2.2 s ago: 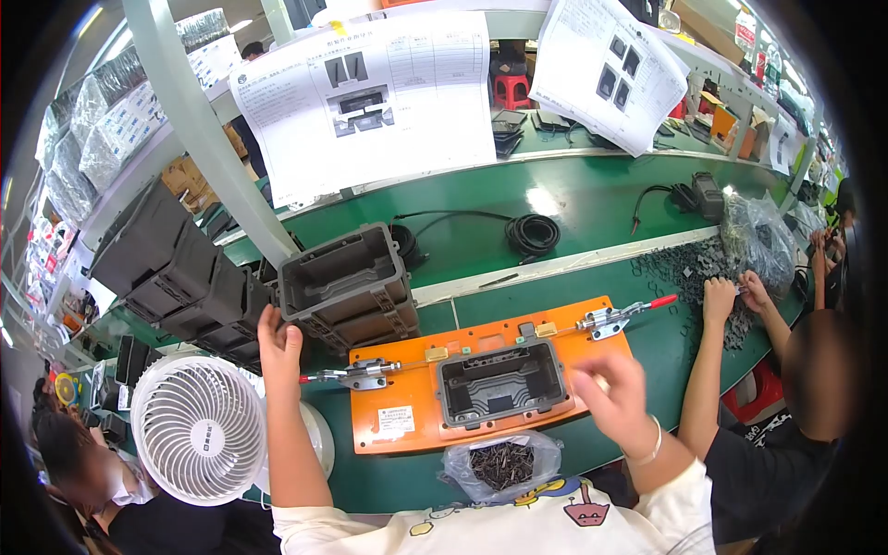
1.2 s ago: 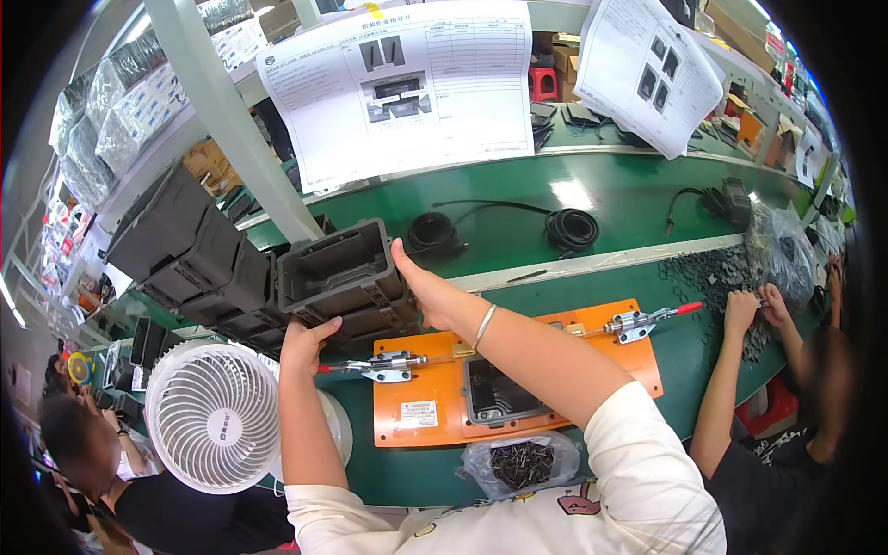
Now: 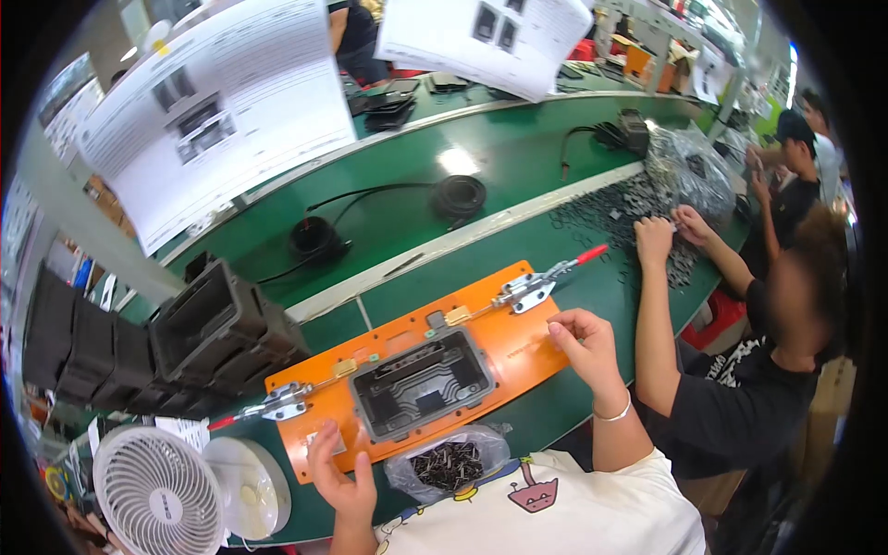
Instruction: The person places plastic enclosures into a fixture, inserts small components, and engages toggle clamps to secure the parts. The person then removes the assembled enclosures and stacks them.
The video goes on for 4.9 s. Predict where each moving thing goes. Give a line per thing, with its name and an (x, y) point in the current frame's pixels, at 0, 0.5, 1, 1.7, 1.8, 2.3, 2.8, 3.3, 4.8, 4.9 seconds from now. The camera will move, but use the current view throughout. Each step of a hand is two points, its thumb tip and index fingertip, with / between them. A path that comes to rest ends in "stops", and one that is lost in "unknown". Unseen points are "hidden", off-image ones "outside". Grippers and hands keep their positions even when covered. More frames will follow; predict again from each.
small gray plastic latch: hidden hidden hidden hidden hidden hidden (589, 294) (506, 332) (360, 355) (360, 355)
left hand: (361, 452)/(335, 435) (392, 448)/(371, 430) (388, 449)/(369, 429) (393, 452)/(372, 431) (393, 452)/(371, 431) (393, 451)/(372, 431) (394, 451)/(372, 431) (442, 441)/(403, 397) (450, 485)/(457, 469) (450, 481)/(452, 470)
right hand: (551, 325)/(550, 325) (556, 317)/(553, 298) (537, 302)/(531, 287) (538, 281)/(541, 272) (540, 281)/(543, 272) (546, 281)/(549, 277) (590, 282)/(590, 282) (503, 324)/(495, 317) (401, 361)/(404, 346) (422, 390)/(426, 380)

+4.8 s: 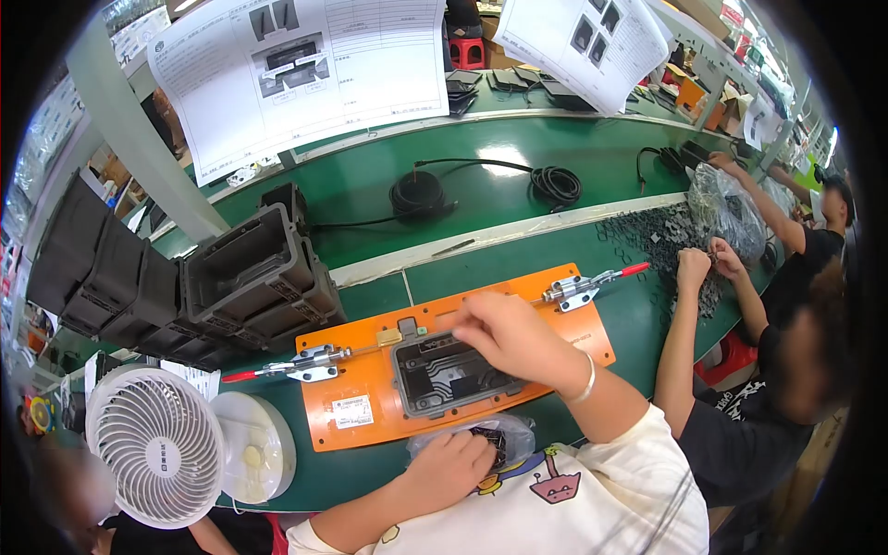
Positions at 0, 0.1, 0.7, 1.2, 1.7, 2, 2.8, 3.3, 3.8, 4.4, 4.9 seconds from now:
red-handled toggle clamp: (305, 365) (305, 365) (305, 365) (305, 365) (305, 365) (305, 365) (306, 361) (309, 359) (334, 348) (294, 366) (294, 366)
left hand: (475, 470)/(486, 455) (474, 466)/(478, 456) (465, 468)/(473, 460) (385, 360)/(384, 351) (368, 356)/(364, 327) (259, 374)/(247, 367) (187, 339)/(206, 345) (226, 317)/(243, 347) (344, 318)/(333, 343) (421, 357)/(409, 341) (490, 327)/(477, 295)
right hand: (456, 336)/(461, 323) (469, 369)/(474, 360) (470, 397)/(478, 388) (479, 462)/(477, 453) (453, 399)/(449, 382) (409, 337)/(410, 316) (410, 336)/(408, 315) (410, 336)/(409, 315) (411, 337)/(416, 316) (642, 264)/(661, 269) (667, 220)/(655, 239)

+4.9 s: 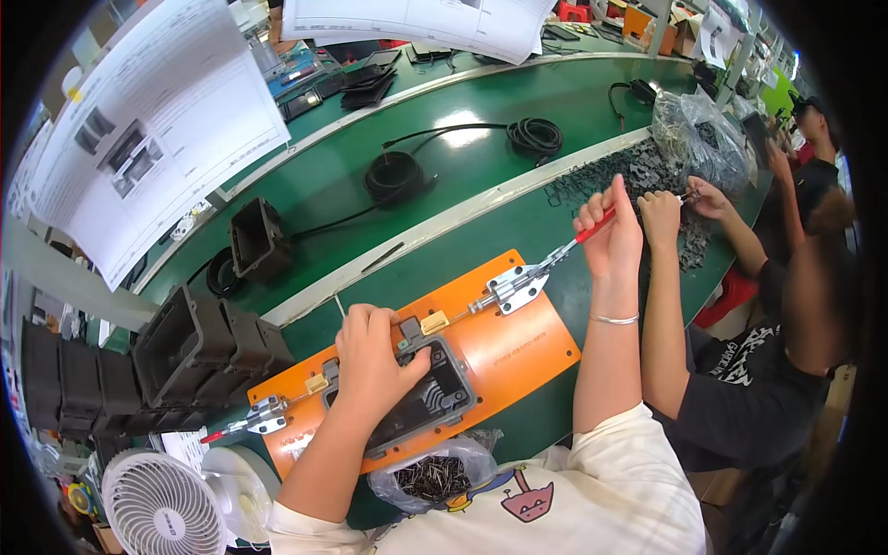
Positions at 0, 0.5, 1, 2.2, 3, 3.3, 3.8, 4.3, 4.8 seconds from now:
left hand: (419, 352)/(394, 323) (420, 352)/(402, 321) (407, 323)/(400, 320) unknown
right hand: (620, 178)/(608, 204) (530, 208)/(553, 234) (590, 172)/(594, 203) unknown

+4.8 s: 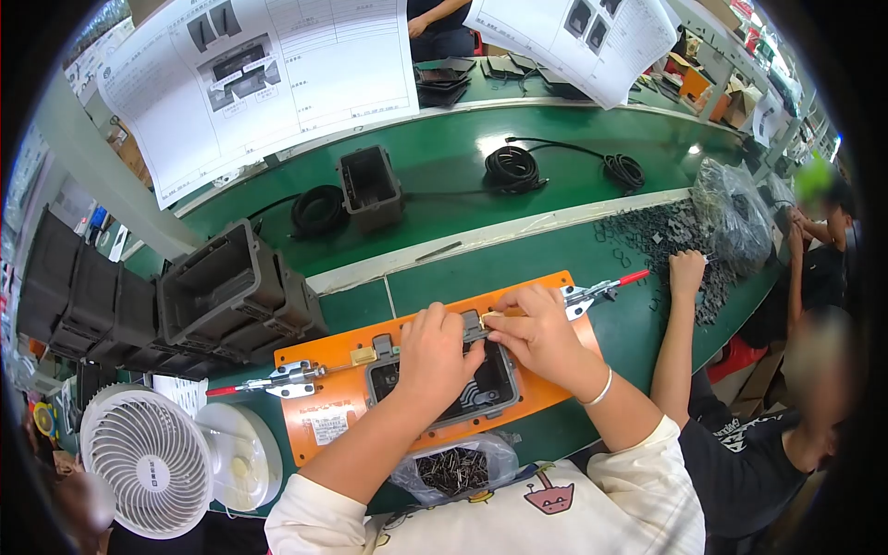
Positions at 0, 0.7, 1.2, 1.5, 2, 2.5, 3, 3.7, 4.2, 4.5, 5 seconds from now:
dark gray plastic enclosure: (455, 377) (455, 377) (455, 377) (455, 377) (441, 384) (457, 384) (457, 384) (441, 384) (447, 380) (452, 386) (535, 206)
red-handled toggle clamp: (586, 296) (574, 299) (547, 309) (579, 302) (579, 302) (572, 299) (573, 300) (613, 303) stops
small gray plastic latch: (383, 344) (383, 344) (383, 344) (383, 344) (383, 344) (383, 344) (383, 344) (383, 344) (380, 332) (406, 346) hidden
left hand: (475, 345)/(458, 332) (475, 345)/(459, 332) (475, 348)/(457, 328) (391, 417)/(356, 421) (391, 411)/(360, 421) (473, 356)/(454, 334) (477, 342)/(460, 331) (385, 401)/(359, 410) (383, 398)/(356, 412) (410, 437)/(369, 452) (458, 411)/(435, 401)
right hand: (499, 331)/(495, 322) (631, 214)/(623, 244) (524, 285)/(538, 289) (581, 319)/(596, 312) (501, 381)/(532, 368) (668, 263)/(645, 268) (517, 286)/(537, 299) (496, 369)/(519, 356) (505, 358)/(520, 324) (516, 343)/(524, 316) (590, 206)/(599, 199)

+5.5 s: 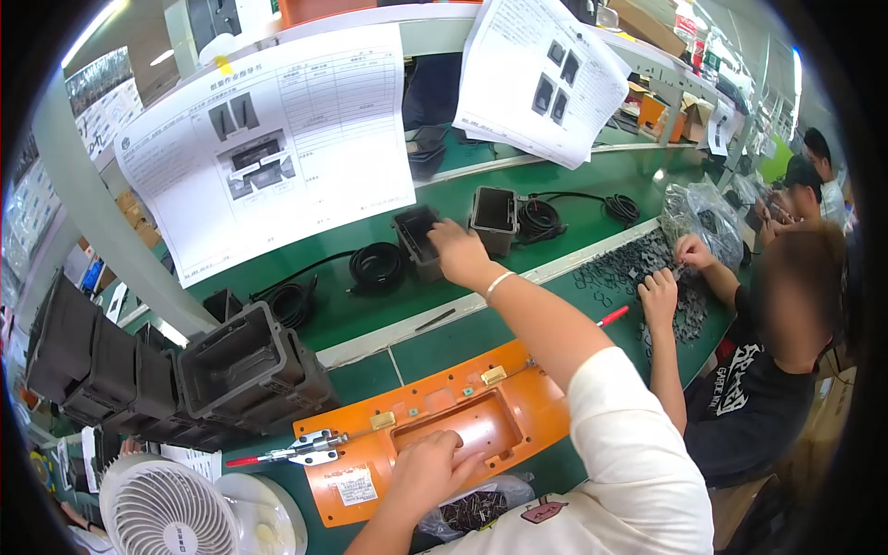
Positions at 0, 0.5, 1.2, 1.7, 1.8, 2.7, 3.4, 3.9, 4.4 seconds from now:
dark gray plastic enclosure: (420, 240) (441, 288) (459, 438) (465, 436) (464, 436) (449, 436) stops
small gray plastic latch: (597, 333) (597, 333) (597, 333) (593, 332) (592, 332) (479, 369) (469, 374) (477, 377) (477, 377)
left hand: (479, 457)/(456, 449) (469, 451)/(403, 404) (458, 482)/(385, 434) (462, 483)/(420, 439) (460, 482)/(419, 440) (513, 455)/(477, 407) (514, 455)/(476, 408) (490, 450)/(471, 408) outside/(493, 407)
right hand: (439, 253)/(431, 232) (436, 347)/(435, 340) (487, 471)/(481, 452) (594, 331)/(599, 319) (591, 333)/(594, 321) (475, 372)/(477, 366) (472, 380)/(473, 370) (491, 443)/(493, 434) (481, 448)/(485, 445)

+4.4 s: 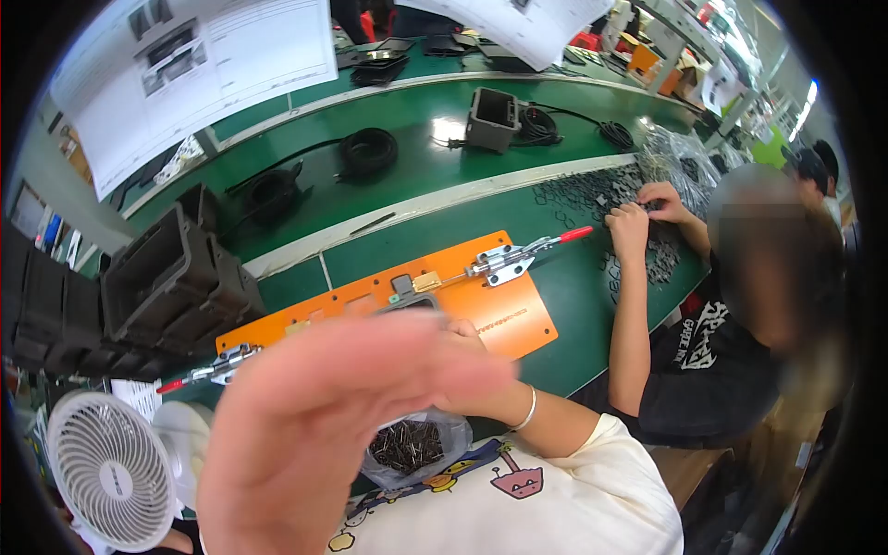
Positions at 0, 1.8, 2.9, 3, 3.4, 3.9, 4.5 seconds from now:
left hand: outside/(331, 289) (404, 545)/(385, 401) (530, 552)/(564, 390) (509, 502)/(389, 286) outside/(507, 381) outside/(410, 483) outside/(372, 478)

